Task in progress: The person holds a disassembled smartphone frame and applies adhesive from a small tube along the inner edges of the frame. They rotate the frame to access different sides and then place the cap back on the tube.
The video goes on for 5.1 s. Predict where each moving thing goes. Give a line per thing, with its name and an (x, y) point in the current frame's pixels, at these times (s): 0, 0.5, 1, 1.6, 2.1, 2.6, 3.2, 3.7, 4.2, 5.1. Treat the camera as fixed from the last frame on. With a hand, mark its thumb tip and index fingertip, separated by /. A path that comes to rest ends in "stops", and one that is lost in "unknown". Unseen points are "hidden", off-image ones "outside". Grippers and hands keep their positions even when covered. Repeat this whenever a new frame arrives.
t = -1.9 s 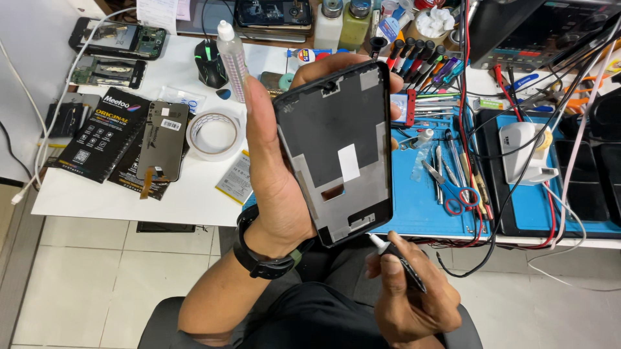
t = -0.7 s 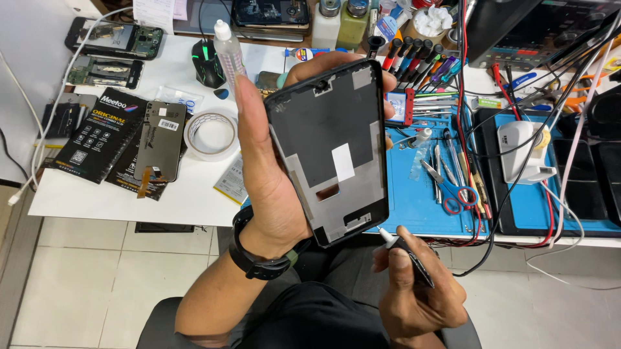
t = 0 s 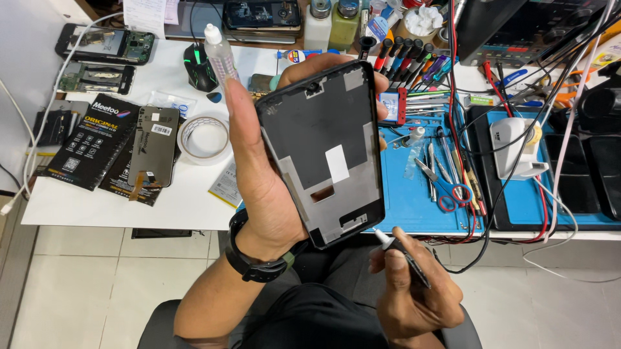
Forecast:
right hand: (395, 252)/(405, 233) (401, 252)/(411, 234) (401, 250)/(411, 233) (399, 250)/(406, 233) (402, 251)/(411, 233) (400, 252)/(410, 233) (403, 251)/(411, 232) stops

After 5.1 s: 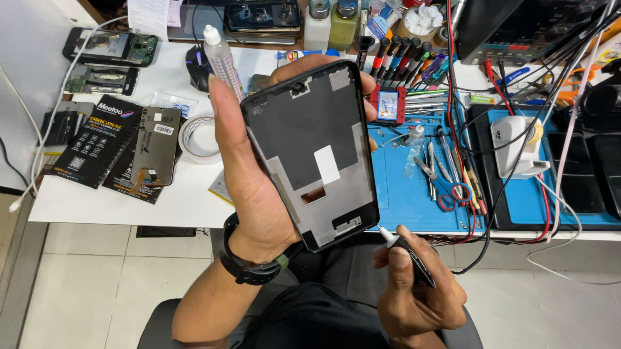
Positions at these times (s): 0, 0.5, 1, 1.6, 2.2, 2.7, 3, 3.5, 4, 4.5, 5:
black smartphone frame: (314, 156) (315, 158) (315, 166) (327, 211) (343, 218) (347, 218) (350, 218) stops
black adhesive tube with white nozzle: (408, 256) (412, 256) (479, 243) (518, 243) (384, 223) (395, 220) (396, 219) (389, 221) (393, 221) (387, 224) (372, 231)
left hand: (215, 86)/(328, 66) (217, 87)/(329, 67) (225, 97)/(333, 77) (257, 150)/(355, 140) (286, 184)/(369, 157) (290, 195)/(374, 160) (297, 192)/(377, 161) (297, 196)/(377, 162) stops
right hand: (402, 249)/(411, 230) (405, 248)/(412, 229) (467, 238)/(467, 217) (519, 260)/(503, 218) (372, 221)/(395, 196) (385, 217)/(405, 187) (385, 215)/(403, 187) (379, 220)/(400, 199) (382, 218)/(402, 194) (374, 221)/(395, 200) (362, 228)/(380, 205)

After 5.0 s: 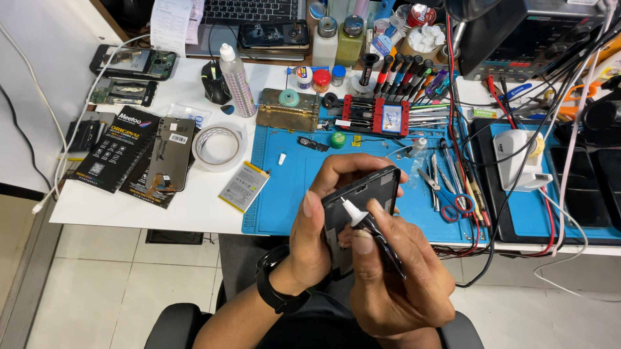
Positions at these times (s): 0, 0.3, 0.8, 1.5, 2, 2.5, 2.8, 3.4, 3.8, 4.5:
black adhesive tube with white nozzle: (375, 236) (364, 244) (364, 243) (368, 243) (381, 236) (376, 241) (386, 235) (392, 232) (369, 242) (362, 245)
left hand: (308, 200)/(379, 170) (307, 200)/(380, 170) (307, 202)/(380, 173) (307, 204)/(381, 174) (308, 203)/(381, 171) (309, 204)/(381, 173) (311, 203)/(383, 173) (309, 202)/(382, 173) (294, 204)/(382, 173) (292, 203)/(381, 172)
right hand: (364, 233)/(382, 211) (352, 239)/(368, 220) (355, 238)/(370, 221) (358, 239)/(373, 220) (371, 233)/(387, 210) (367, 235)/(383, 215) (379, 234)/(393, 210) (384, 229)/(396, 203) (358, 238)/(375, 216) (351, 236)/(366, 216)

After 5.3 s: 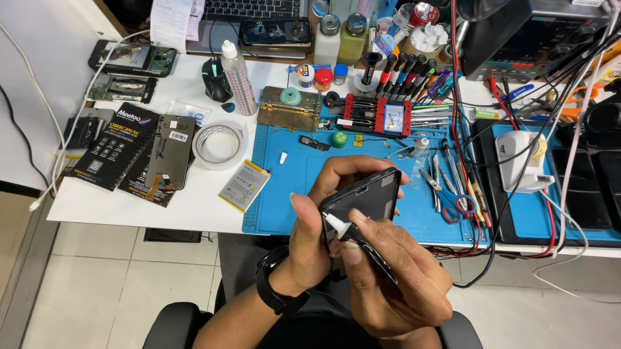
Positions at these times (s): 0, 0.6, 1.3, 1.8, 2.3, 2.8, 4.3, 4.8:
black smartphone frame: (357, 222) (353, 221) (348, 219) (345, 218) (341, 215) (341, 216) (330, 212) (319, 208)
black adhesive tube with white nozzle: (364, 247) (358, 252) (351, 256) (347, 260) (346, 265) (350, 267) (342, 271) (337, 274)
left hand: (294, 204)/(381, 172) (288, 203)/(377, 171) (280, 200)/(369, 168) (274, 195)/(363, 166) (269, 195)/(360, 163) (268, 197)/(360, 163) (252, 194)/(345, 157) (239, 189)/(331, 150)
right hand: (352, 241)/(365, 220) (346, 245)/(360, 223) (340, 249)/(352, 230) (334, 251)/(348, 234) (334, 258)/(347, 241) (339, 262)/(350, 240) (329, 265)/(339, 241) (323, 268)/(333, 245)

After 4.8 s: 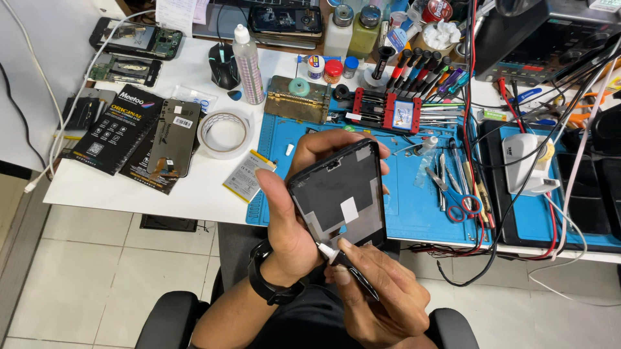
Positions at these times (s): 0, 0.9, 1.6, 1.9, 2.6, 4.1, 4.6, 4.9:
black smartphone frame: (341, 203) (323, 197) (309, 193) (307, 192) (303, 190) (300, 186) (312, 166) (346, 191)
black adhesive tube with white nozzle: (350, 269) (345, 274) (342, 279) (342, 280) (344, 284) (363, 292) (407, 294) (439, 246)
left hand: (261, 179)/(353, 143) (244, 173)/(335, 137) (227, 170)/(319, 132) (226, 169)/(315, 129) (219, 166)/(308, 126) (213, 163)/(303, 121) (272, 174)/(267, 117) (346, 221)/(303, 159)
right hand: (336, 263)/(347, 241) (333, 268)/(344, 248) (332, 275)/(340, 254) (333, 276)/(340, 256) (334, 280)/(342, 260) (353, 286)/(360, 265) (408, 303)/(386, 283) (438, 253)/(427, 234)

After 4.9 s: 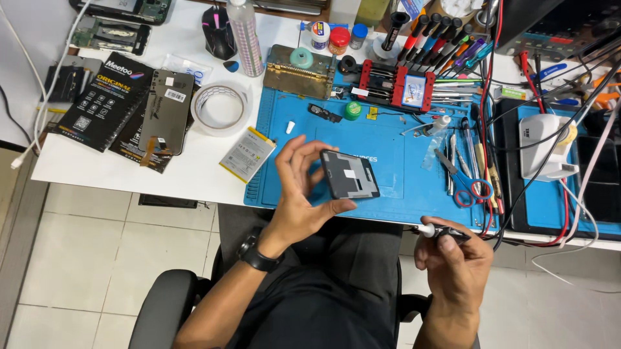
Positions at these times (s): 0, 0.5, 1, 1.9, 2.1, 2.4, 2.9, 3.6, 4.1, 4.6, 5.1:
black smartphone frame: (350, 175) (333, 177) stops
black adhesive tube with white nozzle: (444, 233) (386, 207) (260, 189) (281, 207) (281, 209) (283, 209) (285, 209) (288, 205) (303, 202) (282, 139) (276, 117)
small white tube cap: (290, 127) (290, 127) (290, 127) (297, 181) (299, 182) (302, 181) (303, 181) (314, 189) (324, 198) (303, 125) (283, 101)
left hand: (348, 207)/(304, 138) (318, 206)/(300, 151) (265, 194)/(260, 182) (290, 212)/(285, 190) (290, 213)/(285, 192) (292, 214)/(287, 192) (293, 214)/(288, 192) (293, 211)/(290, 189) (305, 203)/(309, 196) (294, 143)/(292, 132) (302, 211)/(289, 134)
right hand: (444, 240)/(432, 220) (387, 213)/(392, 196) (308, 140)/(291, 129) (298, 185)/(294, 182) (300, 185)/(296, 182) (302, 184)/(299, 182) (305, 185)/(300, 183) (314, 195)/(314, 189) (326, 192)/(333, 201) (370, 140)/(359, 185) (429, 178)/(415, 201)

